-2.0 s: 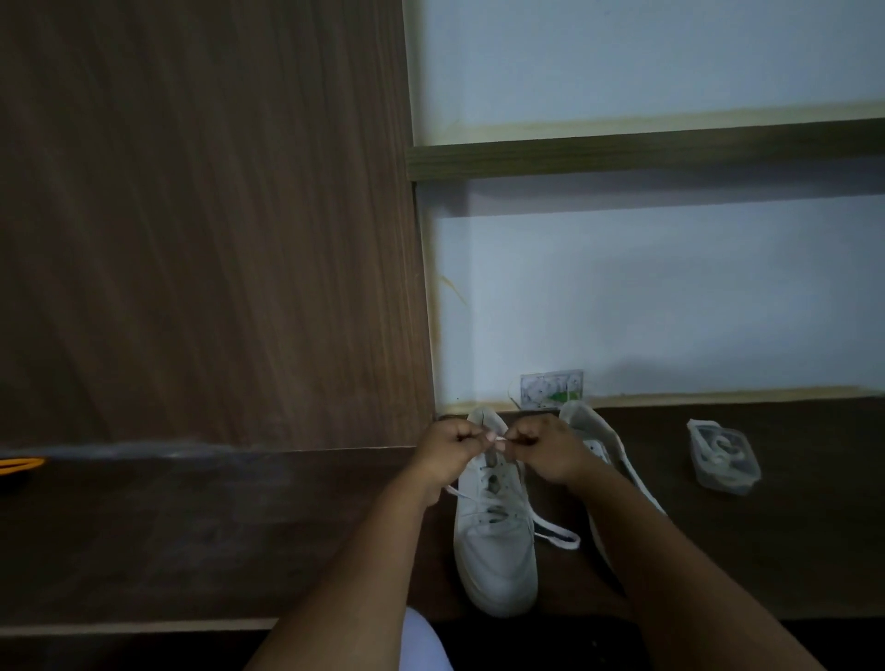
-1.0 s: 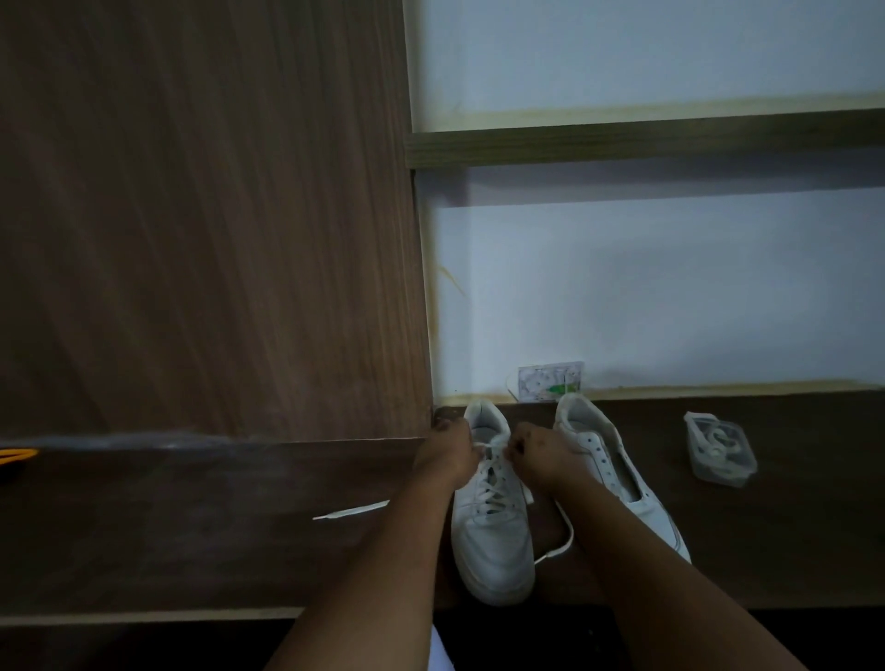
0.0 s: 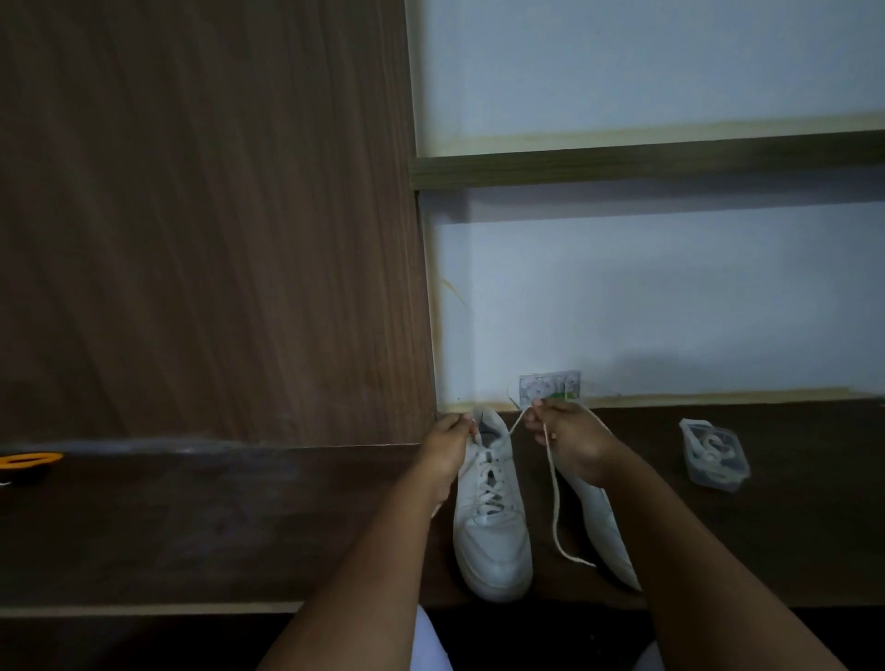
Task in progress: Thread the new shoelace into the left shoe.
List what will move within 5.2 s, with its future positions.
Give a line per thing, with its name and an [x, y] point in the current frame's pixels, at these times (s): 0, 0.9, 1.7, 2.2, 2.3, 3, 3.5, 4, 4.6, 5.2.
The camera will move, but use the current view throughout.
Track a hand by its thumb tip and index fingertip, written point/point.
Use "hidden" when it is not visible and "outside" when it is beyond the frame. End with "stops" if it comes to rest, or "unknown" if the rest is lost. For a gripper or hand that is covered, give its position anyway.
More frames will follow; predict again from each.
white shoelace: [498, 443] [501, 422] [500, 405] [502, 400] [505, 405] [505, 412] [492, 416] [494, 439] [484, 422] [487, 430]
left hand: [467, 415]/[484, 429] [482, 419]/[489, 421] [496, 404]/[505, 395] [504, 406]/[508, 422] [502, 406]/[510, 413] [490, 409]/[504, 412] [498, 414]/[500, 416] [489, 436]/[489, 423] [478, 415]/[482, 415] [478, 429]/[479, 434]
right hand: [532, 402]/[523, 415] [520, 415]/[521, 403] [502, 389]/[495, 388] [513, 384]/[495, 369] [519, 397]/[505, 386] [525, 404]/[518, 405] [520, 399]/[516, 400] [509, 451]/[503, 444] [489, 411]/[476, 408] [504, 424]/[501, 430]

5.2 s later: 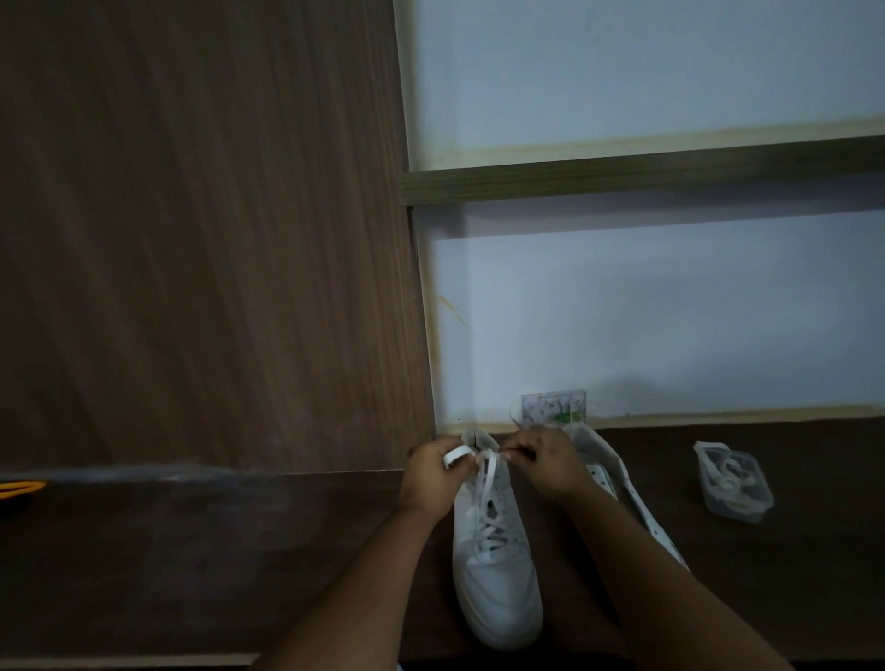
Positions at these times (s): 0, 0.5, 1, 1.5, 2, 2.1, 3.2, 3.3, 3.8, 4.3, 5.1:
white shoelace: [487, 459] [482, 474] [483, 477] [483, 481] [482, 477] stops
left hand: [477, 458]/[478, 464] [450, 492]/[449, 491] [474, 487]/[462, 487] [469, 477]/[466, 498] [477, 477]/[473, 477] [475, 484]/[473, 479] [486, 472]/[485, 466] [487, 469]/[485, 466] [483, 469]/[481, 465] [480, 478]/[473, 475] [476, 467]/[477, 472]
right hand: [505, 453]/[502, 459] [537, 466]/[530, 465] [507, 473]/[500, 478] [504, 471]/[511, 462] [489, 466]/[473, 471] [493, 461]/[481, 464] [502, 474]/[497, 469] [505, 468]/[497, 468] [498, 467]/[494, 473] [492, 464]/[490, 473] [489, 469]/[485, 470]

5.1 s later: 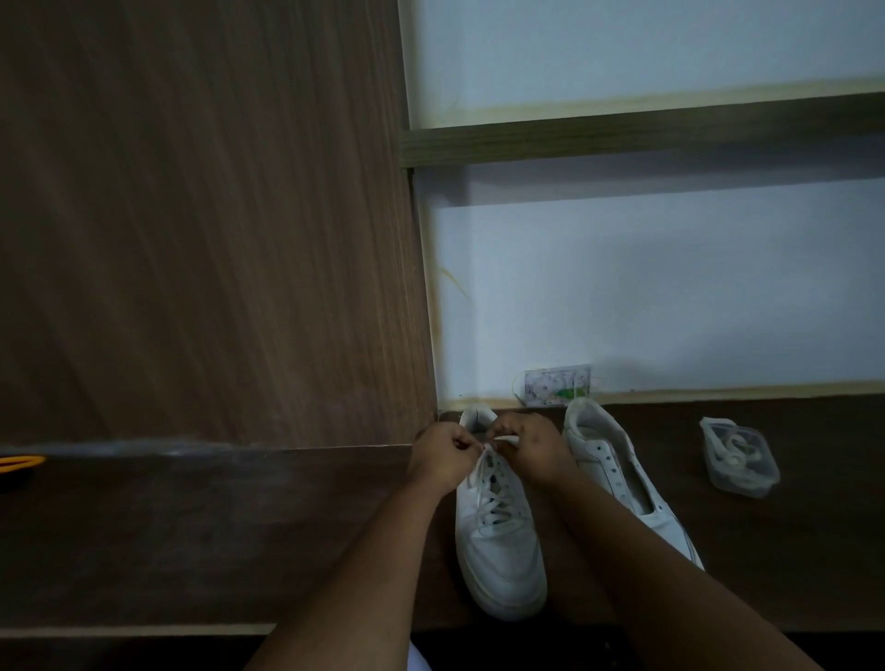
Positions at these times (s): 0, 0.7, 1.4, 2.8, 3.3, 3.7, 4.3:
left hand: [479, 443]/[480, 447] [451, 442]/[454, 453] [442, 460]/[446, 466] [471, 455]/[462, 456] [483, 479]/[478, 483] [440, 472]/[442, 477] [489, 406]/[485, 435]
right hand: [493, 445]/[488, 445] [482, 444]/[477, 446] [493, 446]/[487, 441] [543, 402]/[541, 409] [497, 451]/[482, 441] [501, 445]/[491, 442] [519, 442]/[503, 432]

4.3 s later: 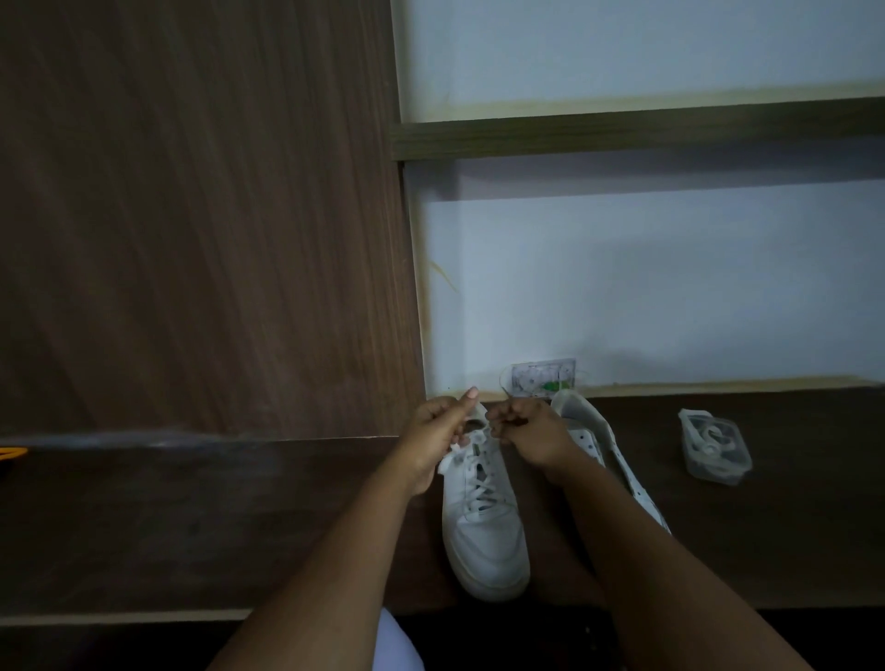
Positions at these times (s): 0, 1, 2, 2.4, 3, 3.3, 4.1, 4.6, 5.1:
left hand: [476, 395]/[472, 423] [465, 438]/[467, 441] [470, 437]/[473, 435] [466, 434]/[465, 440] [457, 419]/[456, 431] [464, 453]/[457, 447] [457, 412]/[456, 414] [478, 429]/[466, 427] [467, 425]/[466, 426]
right hand: [505, 431]/[490, 422] [484, 434]/[477, 421] [485, 434]/[484, 411] [483, 429]/[482, 408] [500, 418]/[493, 408] [522, 412]/[513, 400] [481, 429]/[476, 432] [471, 432]/[472, 440] [482, 435]/[480, 434]

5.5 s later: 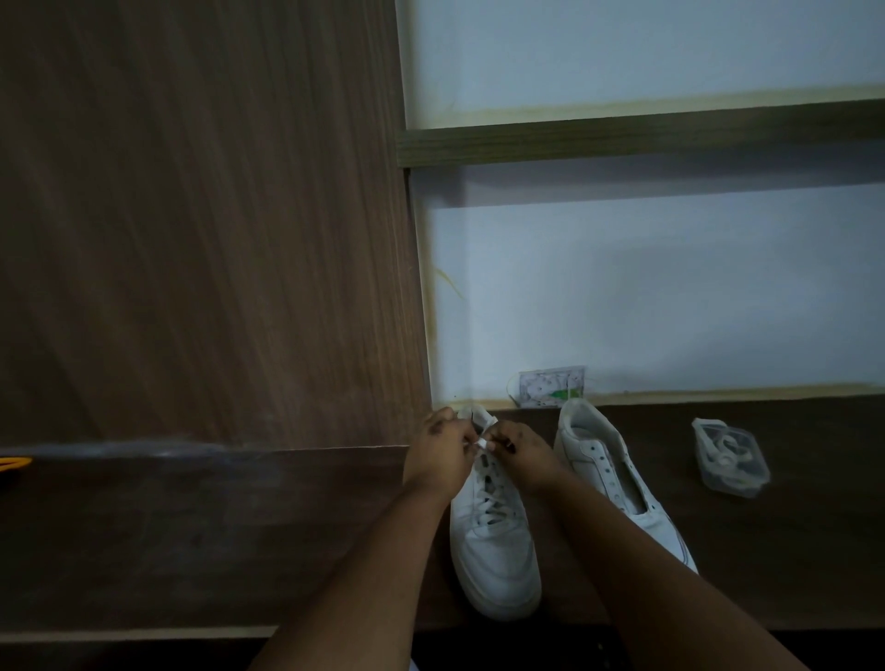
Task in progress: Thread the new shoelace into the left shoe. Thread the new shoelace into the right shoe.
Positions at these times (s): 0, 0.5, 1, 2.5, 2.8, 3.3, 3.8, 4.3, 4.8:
left hand: [479, 437]/[475, 432] [478, 436]/[472, 435] [476, 435]/[472, 434] [476, 435]/[472, 434] [470, 435]/[468, 435] [477, 442]/[472, 439] [469, 445]/[466, 449] [490, 441]/[463, 430] [491, 471]/[451, 425]
right hand: [478, 446]/[480, 452] [484, 445]/[495, 456] [492, 440]/[488, 444] [486, 451]/[489, 449] [503, 440]/[505, 448] [494, 449]/[502, 455] [511, 440]/[507, 443] [495, 453]/[520, 444] [503, 463]/[508, 455]

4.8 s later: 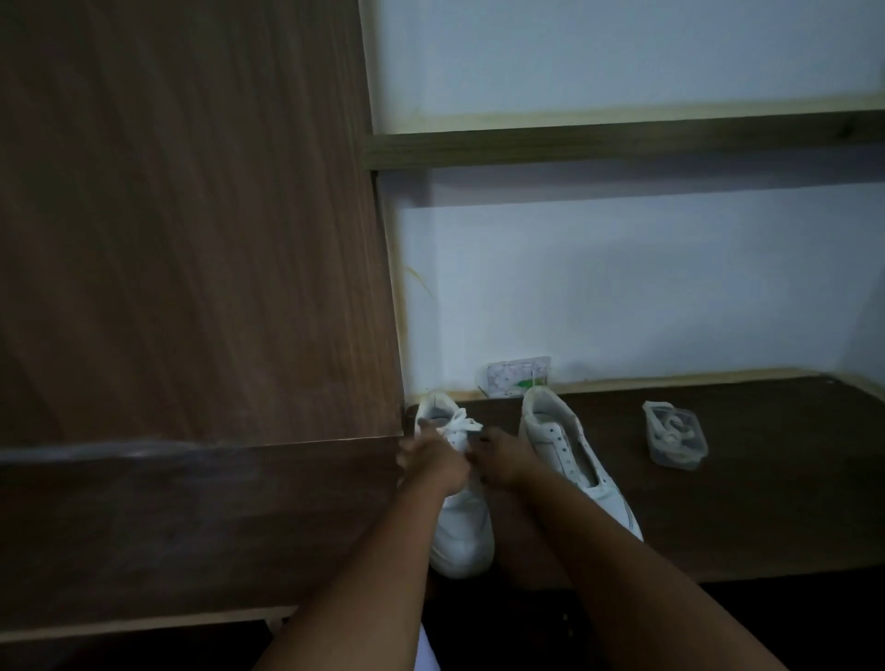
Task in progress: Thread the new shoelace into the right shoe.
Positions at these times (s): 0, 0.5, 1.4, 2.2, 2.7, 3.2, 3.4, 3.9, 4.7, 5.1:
white shoelace: [671, 427] [671, 427] [666, 428] [610, 405] [630, 460] [631, 468] [645, 473] [630, 488] [643, 505] [642, 510]
left hand: [459, 455]/[421, 414] [577, 451]/[540, 450] [597, 435]/[573, 397] [533, 396]/[542, 412] [418, 358]/[425, 353] [546, 414]/[554, 426] [548, 435]/[554, 449] [558, 431]/[559, 436] [551, 445]/[538, 452] [563, 450]/[543, 461]
right hand: [469, 447]/[475, 440] [593, 465]/[597, 468] [667, 427]/[678, 421] [628, 381]/[621, 373] [659, 440]/[651, 442] [600, 400]/[600, 414] [678, 413]/[670, 426] [549, 423]/[549, 448] [594, 461]/[598, 465] [579, 464]/[575, 461]

